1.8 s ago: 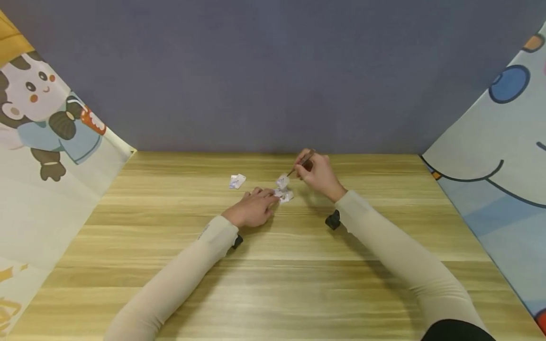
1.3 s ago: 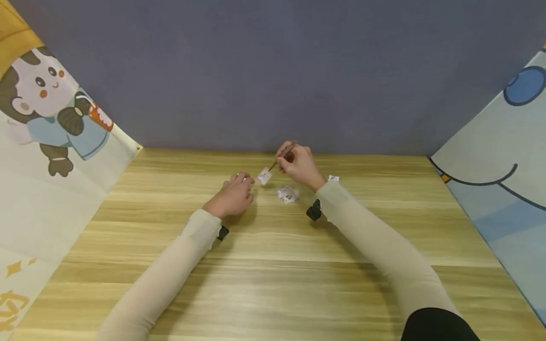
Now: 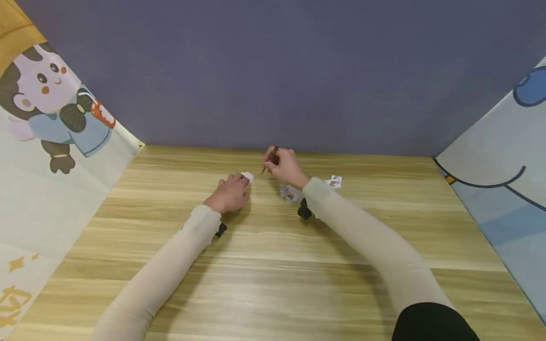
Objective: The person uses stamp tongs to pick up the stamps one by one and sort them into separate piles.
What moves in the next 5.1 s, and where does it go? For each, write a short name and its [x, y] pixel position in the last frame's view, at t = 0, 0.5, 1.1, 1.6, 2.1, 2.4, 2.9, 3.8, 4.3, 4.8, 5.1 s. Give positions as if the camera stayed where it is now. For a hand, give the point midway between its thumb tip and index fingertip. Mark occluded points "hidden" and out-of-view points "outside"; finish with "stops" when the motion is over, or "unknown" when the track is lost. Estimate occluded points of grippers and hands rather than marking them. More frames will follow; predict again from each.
metal stamp tongs: [270, 160] [300, 166] [303, 170] [302, 170] [306, 160] [296, 158] [272, 153] [261, 161] [274, 156] [310, 160] [313, 163]
pale postage stamp: hidden [291, 192] [291, 192] [293, 191] [293, 181] [283, 177] [258, 177] [250, 180] stops
left hand: [252, 187] [276, 193] [290, 203] [291, 204] [285, 201] [274, 195] [253, 183] [249, 192] [252, 189] [279, 197] [293, 201]
right hand: [267, 163] [298, 169] [301, 174] [300, 172] [303, 163] [293, 159] [268, 157] [257, 164] [272, 159] [306, 165] [309, 167]

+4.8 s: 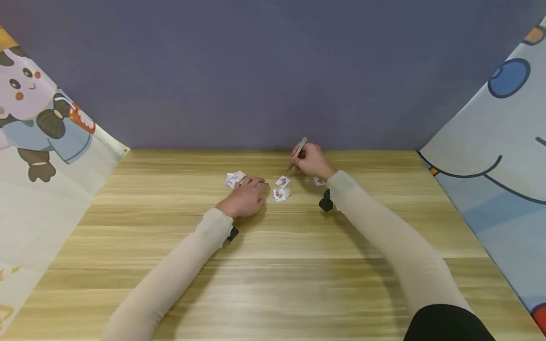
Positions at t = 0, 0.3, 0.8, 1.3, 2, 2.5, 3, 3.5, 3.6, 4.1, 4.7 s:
metal stamp tongs: [297, 153] [300, 156] [299, 158] [300, 158] [303, 159] [302, 162] [302, 164] [300, 159] [299, 159] [296, 163] [304, 151]
left hand: [269, 192] [283, 194] stops

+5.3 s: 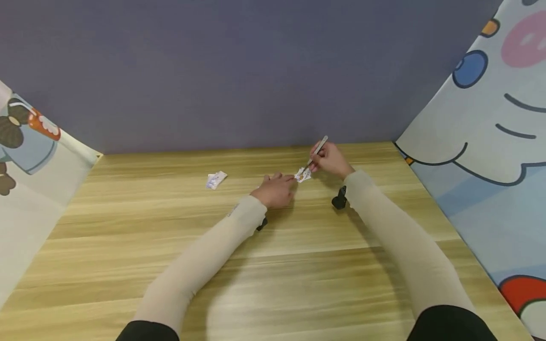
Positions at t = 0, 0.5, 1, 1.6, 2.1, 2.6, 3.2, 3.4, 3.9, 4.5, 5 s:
metal stamp tongs: [316, 152] [315, 156] [305, 151] [276, 168] [276, 164] [274, 170] [291, 154] [306, 152] [314, 156] stops
white stamp with brown picture: [263, 192] [263, 192] [263, 192] [263, 192] [263, 192] [265, 193] [277, 179] [289, 175] [302, 175] [302, 176] [298, 178]
left hand: [297, 186] [301, 190] [272, 186] [261, 203] [261, 204] [262, 205] [265, 201] [278, 196] [301, 192] [301, 193] [291, 189]
right hand: [314, 155] [315, 157] [301, 156] [274, 171] [274, 168] [273, 172] [288, 158] [302, 154] [312, 159] stops

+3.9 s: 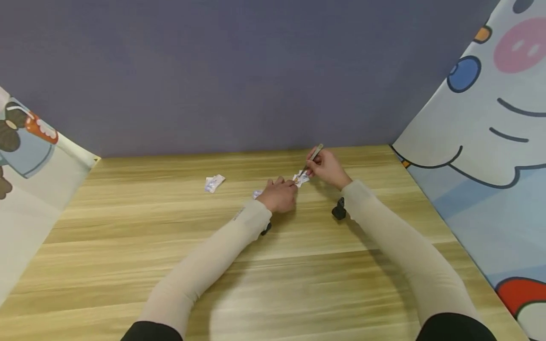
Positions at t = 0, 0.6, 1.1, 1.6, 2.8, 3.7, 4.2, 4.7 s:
metal stamp tongs: [312, 159] [313, 161] [314, 158] [290, 165] [278, 165] [233, 156] [227, 163] [233, 162]
pale postage stamp: [258, 194] [258, 194] [258, 194] [258, 194] [263, 187] [219, 181] stops
left hand: [299, 195] [299, 196] [289, 192] [262, 198] [261, 204] [217, 190] stops
right hand: [310, 162] [311, 163] [311, 160] [288, 169] [276, 167] [229, 159] [223, 166] [231, 162]

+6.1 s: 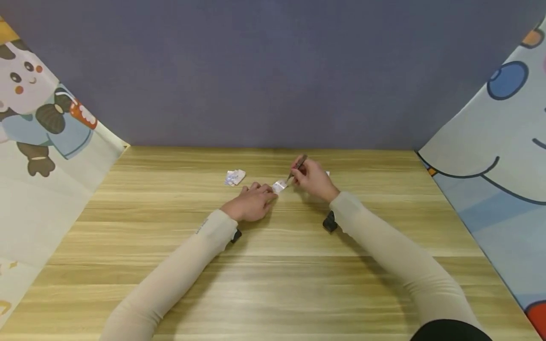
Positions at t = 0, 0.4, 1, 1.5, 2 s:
metal stamp tongs: [295, 170] [274, 157] [249, 155] [250, 159] [279, 163]
pale postage stamp: [279, 187] [257, 175] [242, 177] stops
left hand: [277, 201] [253, 186] [238, 185] [239, 189] [242, 182]
right hand: [293, 171] [271, 158] [246, 157] [248, 161] [273, 165]

